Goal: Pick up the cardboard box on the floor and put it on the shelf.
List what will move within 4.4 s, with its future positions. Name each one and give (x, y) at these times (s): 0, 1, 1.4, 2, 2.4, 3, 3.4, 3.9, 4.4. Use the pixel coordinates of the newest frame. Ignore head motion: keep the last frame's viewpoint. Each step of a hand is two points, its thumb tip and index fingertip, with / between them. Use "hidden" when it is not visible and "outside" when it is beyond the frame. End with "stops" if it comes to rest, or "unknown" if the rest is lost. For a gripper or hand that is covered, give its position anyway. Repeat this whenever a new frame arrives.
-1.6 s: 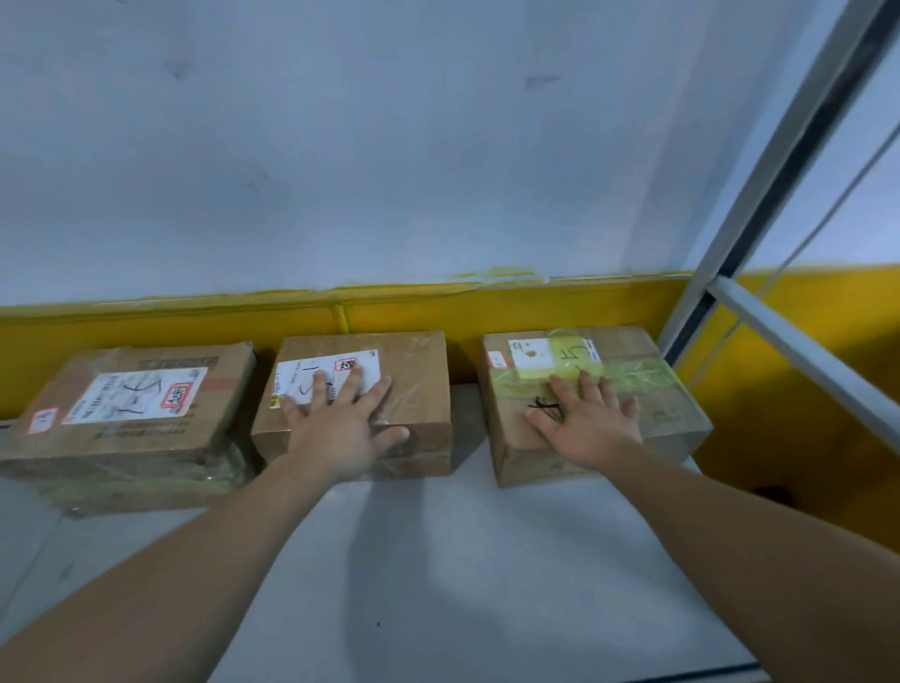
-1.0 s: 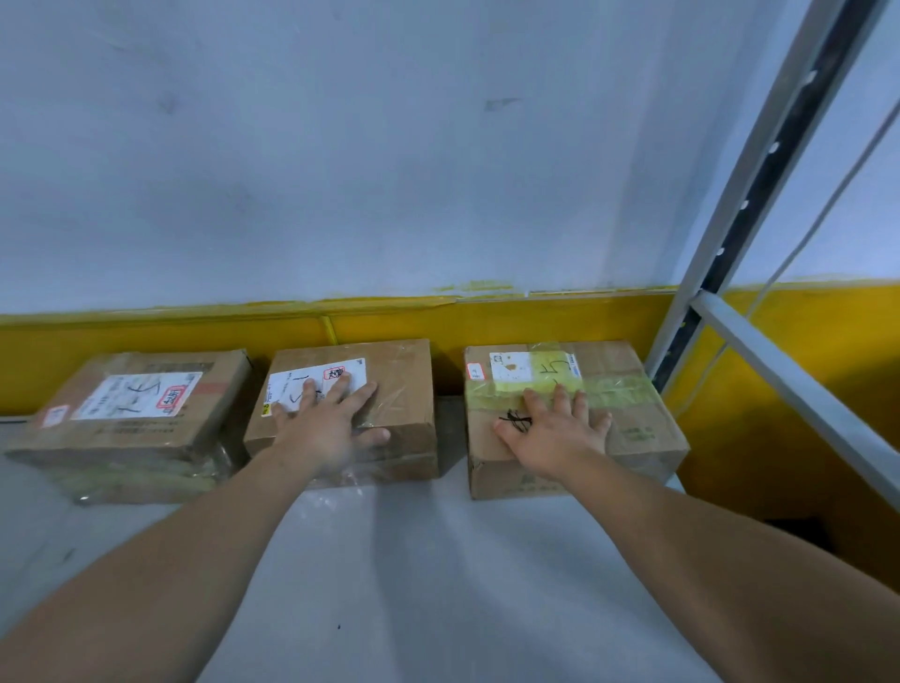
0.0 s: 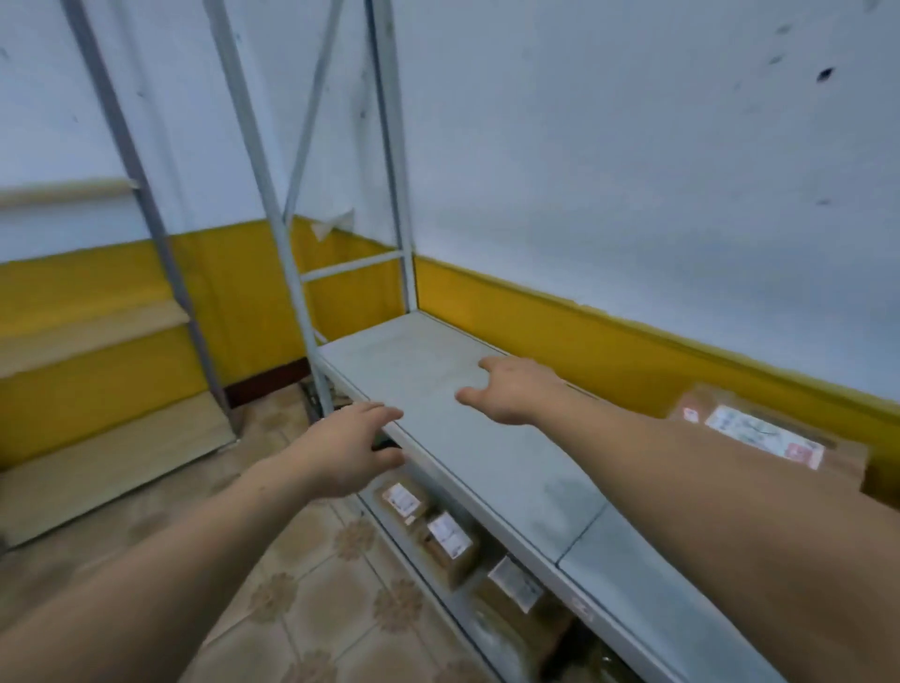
left hand: (411, 449)/(404, 406) (208, 373)/(202, 361) (203, 342)/(204, 337) (242, 314)/(249, 313) (258, 312)/(269, 314) (300, 338)/(306, 341) (332, 377)/(338, 376) (338, 377)/(345, 372) (327, 366)/(333, 360)
right hand: (453, 389)/(480, 358) (228, 335)/(248, 322) (234, 324)/(256, 323) (276, 312)/(292, 319) (296, 310)/(307, 320) (330, 340)/(330, 344) (345, 395)/(348, 399) (340, 403)/(346, 407) (324, 396)/(346, 404)

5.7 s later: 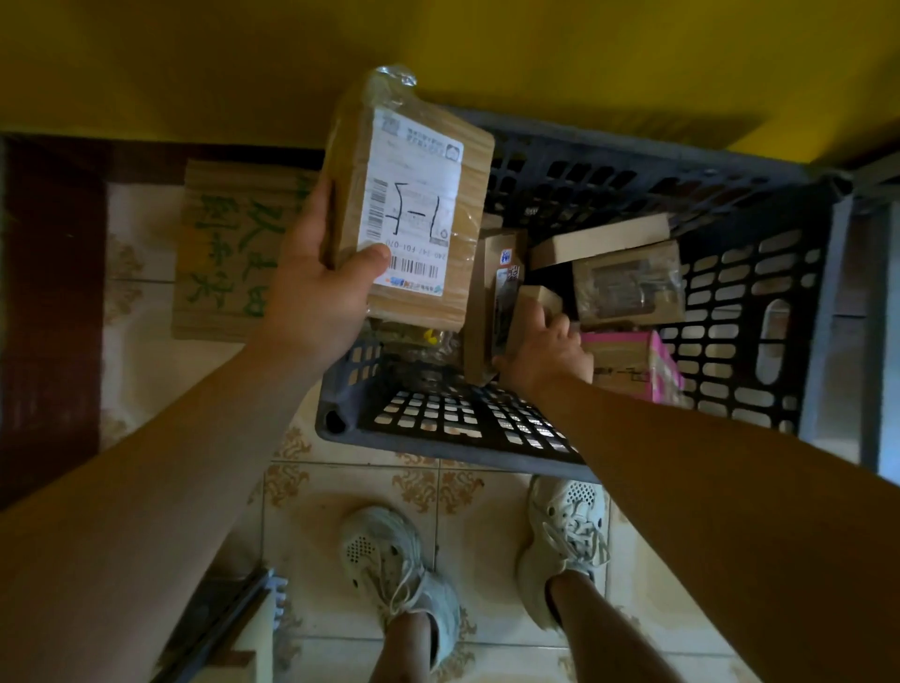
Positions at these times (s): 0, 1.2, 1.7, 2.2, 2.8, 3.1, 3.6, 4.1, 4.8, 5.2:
tape-wrapped cardboard box with yellow edge: (409, 208) (300, 254) hidden hidden hidden hidden hidden hidden hidden hidden
flat cardboard box marked 1-4 with red stickers: (532, 324) outside hidden hidden hidden hidden hidden hidden hidden hidden
left hand: (381, 250)/(346, 172) (215, 381)/(40, 144) unknown
right hand: (499, 357)/(532, 302) outside unknown

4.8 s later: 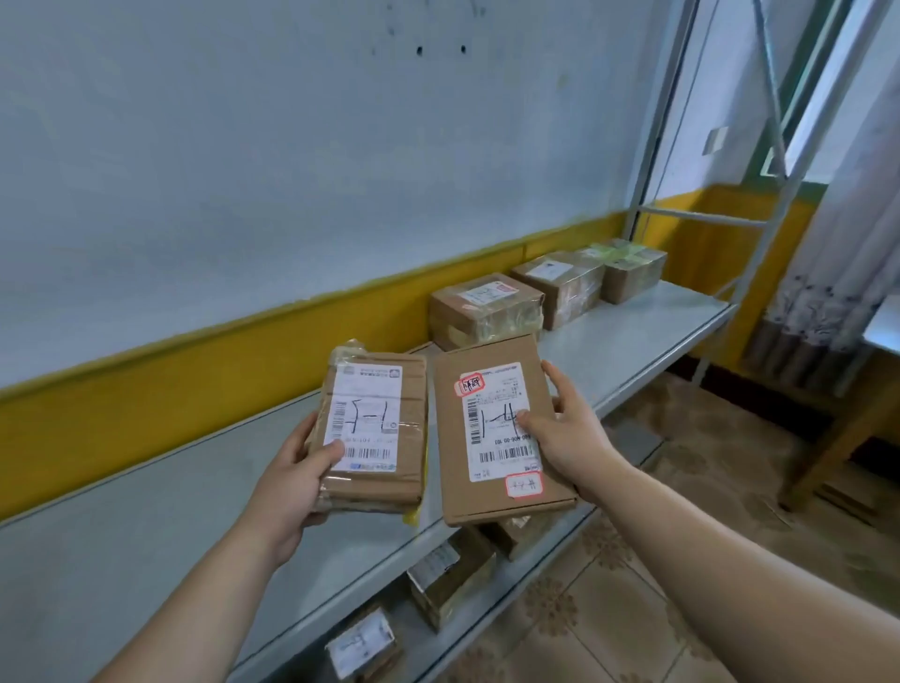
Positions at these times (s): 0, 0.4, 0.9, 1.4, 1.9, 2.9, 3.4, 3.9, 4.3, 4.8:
tape-wrapped cardboard box with yellow edge: (371, 430) (290, 461) (284, 473) (291, 467) (291, 467) (293, 462) (292, 462) (277, 473) (331, 455) (503, 388)
flat cardboard box marked 1-4 with red stickers: (501, 428) (417, 439) (404, 438) (398, 426) (408, 404) (402, 376) (390, 378) stops
left hand: (338, 442)/(326, 410) (266, 475)/(249, 453) (289, 459)/(257, 438) (307, 450)/(271, 437) (306, 451)/(270, 438) (306, 449)/(268, 439) (305, 448)/(267, 439) (267, 473)/(226, 448) (317, 467)/(287, 434) (486, 390)/(466, 361)
right hand: (517, 411)/(543, 356) (428, 423)/(439, 382) (402, 430)/(401, 397) (395, 463)/(376, 428) (392, 427)/(372, 401) (376, 406)/(380, 377) (361, 407)/(366, 379) (352, 474)/(355, 442) (372, 477)/(377, 462) (538, 418)/(534, 408)

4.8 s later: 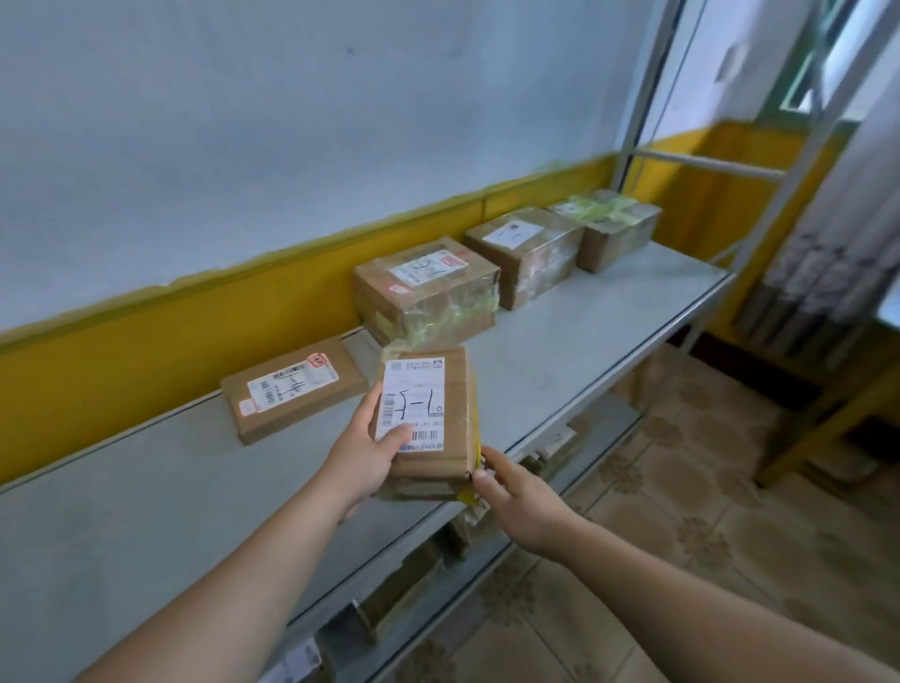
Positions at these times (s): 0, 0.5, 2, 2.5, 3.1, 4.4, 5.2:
tape-wrapped cardboard box with yellow edge: (426, 420) (519, 377) (524, 355) (530, 354) (555, 348) hidden hidden
left hand: (405, 421)/(381, 376) (500, 378)/(472, 342) (544, 387)/(493, 336) (546, 389)/(502, 334) (537, 368)/(492, 328) unknown
right hand: (470, 464)/(473, 439) (577, 409)/(577, 383) (565, 360)/(551, 339) (565, 361)/(551, 340) (526, 299)/(515, 289) unknown

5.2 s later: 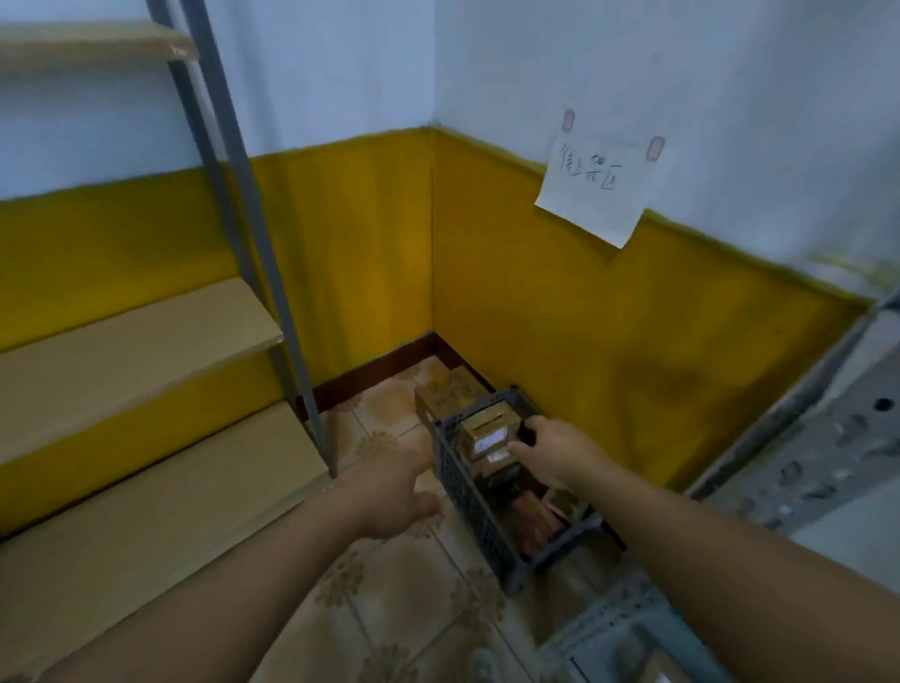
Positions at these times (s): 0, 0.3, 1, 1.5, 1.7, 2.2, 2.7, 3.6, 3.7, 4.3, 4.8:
flat cardboard box marked 1-5 with blue-lettered sticker: hidden hidden (547, 463) (547, 463) (547, 463) (535, 451) (518, 416) (490, 388) (487, 391) (486, 396) (506, 342)
flat cardboard box marked 1-4 with blue-lettered sticker: hidden (504, 453) (504, 453) (504, 453) (504, 453) (504, 453) (504, 453) (504, 453) (504, 453) (514, 458) (545, 378)
left hand: (443, 496)/(443, 451) (474, 430)/(474, 406) (490, 392)/(498, 389) (520, 452)/(521, 445) (530, 463)/(539, 449) (525, 449)/(525, 444) (502, 421)/(512, 409) (473, 391)/(486, 379) (471, 393)/(484, 381) (469, 397)/(481, 385) (484, 341)/(498, 327)
right hand: (506, 439)/(529, 411) (534, 413)/(555, 412) (553, 419)/(563, 431) (560, 484)/(567, 489) (556, 496)/(572, 495) (545, 479)/(571, 476) (540, 410)/(537, 415) (505, 440)/(520, 445) (502, 448)/(523, 453) (508, 466)/(534, 464) (561, 394)/(583, 392)

